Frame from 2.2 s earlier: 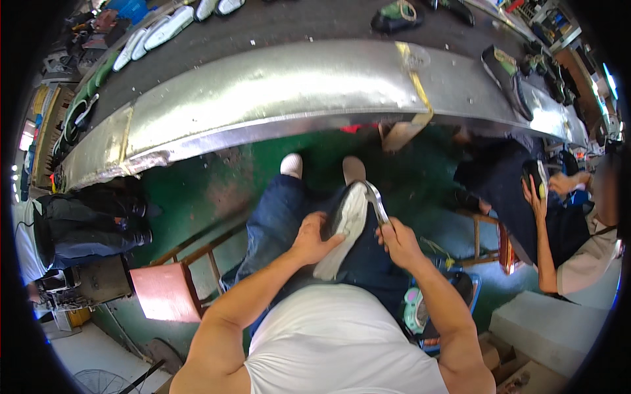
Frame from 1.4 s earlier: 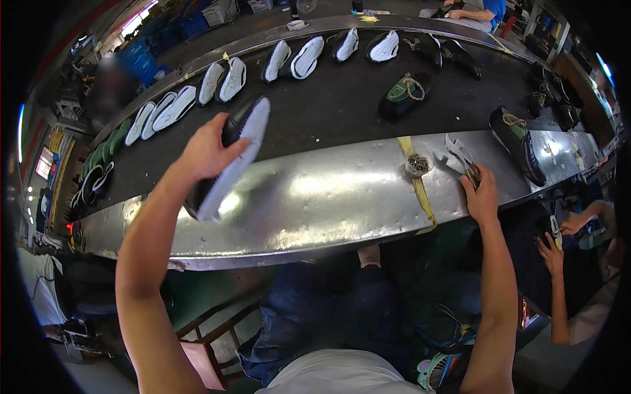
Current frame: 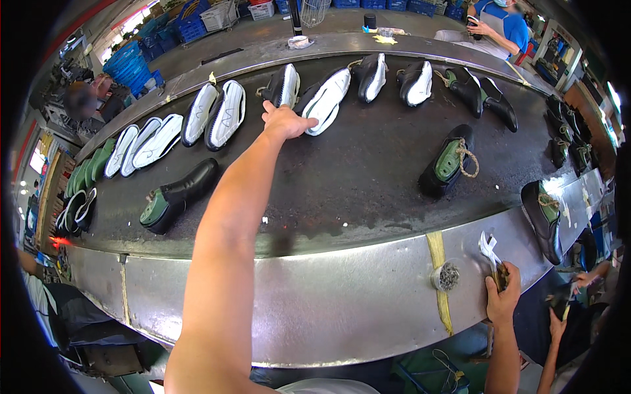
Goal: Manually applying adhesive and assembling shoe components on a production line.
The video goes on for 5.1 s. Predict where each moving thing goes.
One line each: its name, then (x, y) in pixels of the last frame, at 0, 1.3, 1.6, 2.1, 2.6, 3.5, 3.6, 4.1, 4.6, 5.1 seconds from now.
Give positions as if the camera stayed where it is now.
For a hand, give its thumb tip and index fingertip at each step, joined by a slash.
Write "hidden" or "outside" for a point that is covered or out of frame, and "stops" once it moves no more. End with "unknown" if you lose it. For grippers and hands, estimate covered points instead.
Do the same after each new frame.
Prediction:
metal lasting pliers: (494, 262) (422, 372) outside outside outside (341, 384) (343, 389) (387, 391) outside outside
black and green shoe with white insole: (323, 99) outside outside outside outside outside outside outside stops
black and green shoe with white insole: (283, 88) (182, 285) stops
left hand: (314, 124)/(282, 112) outside outside outside/(306, 379) (296, 391)/(294, 372) (300, 393)/(301, 382) (303, 393)/(304, 383) outside/(341, 382) outside/(340, 382) outside/(339, 380)
right hand: (490, 279)/(505, 265) (419, 385)/(416, 378) outside outside outside outside/(344, 392) outside/(341, 393) outside outside outside

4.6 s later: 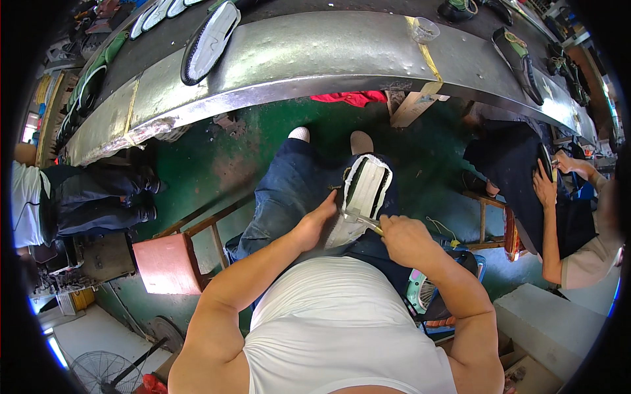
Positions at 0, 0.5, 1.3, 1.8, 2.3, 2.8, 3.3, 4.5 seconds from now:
metal lasting pliers: (369, 223) (369, 200) (367, 191) (388, 201) (391, 210) (369, 210) (369, 205) (369, 182)
black and green shoe with white insole: (359, 201) (355, 195) (350, 198) (353, 185) (343, 201) (351, 202) stops
left hand: (335, 204)/(339, 192) (340, 202)/(338, 181) (337, 215)/(330, 188) (326, 221)/(331, 174) (349, 189)/(345, 169) (330, 202)/(331, 195) (342, 203)/(336, 181) (347, 205)/(330, 177)
right hand: (384, 240)/(385, 224) (389, 219)/(387, 200) (376, 208)/(381, 206) (386, 220)/(384, 225) (392, 229)/(392, 221) (383, 231)/(387, 224) (374, 221)/(380, 209) (373, 202)/(376, 208)

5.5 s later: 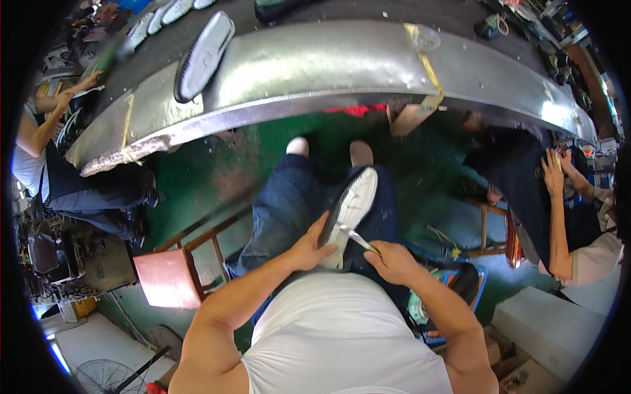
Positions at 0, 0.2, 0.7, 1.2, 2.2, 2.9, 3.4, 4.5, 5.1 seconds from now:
metal lasting pliers: (360, 240) (391, 230) (386, 222) (384, 219) (359, 223) (344, 198) (357, 192) hidden (367, 271)
black and green shoe with white insole: (348, 215) (341, 207) outside outside stops
black and green shoe with white insole: (204, 57) (204, 57) (204, 57) (197, 60) (327, 221) (323, 215) (331, 211) (355, 237) (360, 214)
left hand: (333, 246)/(325, 214) (317, 234)/(318, 201) outside (217, 30)/(203, 24) (325, 193)/(323, 165) (314, 183)/(320, 159) (327, 177)/(329, 158) (354, 232)/(349, 197) (353, 217)/(352, 178)
right hand: (369, 254)/(373, 251) (387, 240)/(382, 247) (388, 231)/(380, 238) (389, 226)/(380, 235) (356, 249)/(355, 239) (347, 206)/(349, 196) (345, 215)/(355, 201) (363, 220)/(347, 226) (368, 205)/(353, 212)

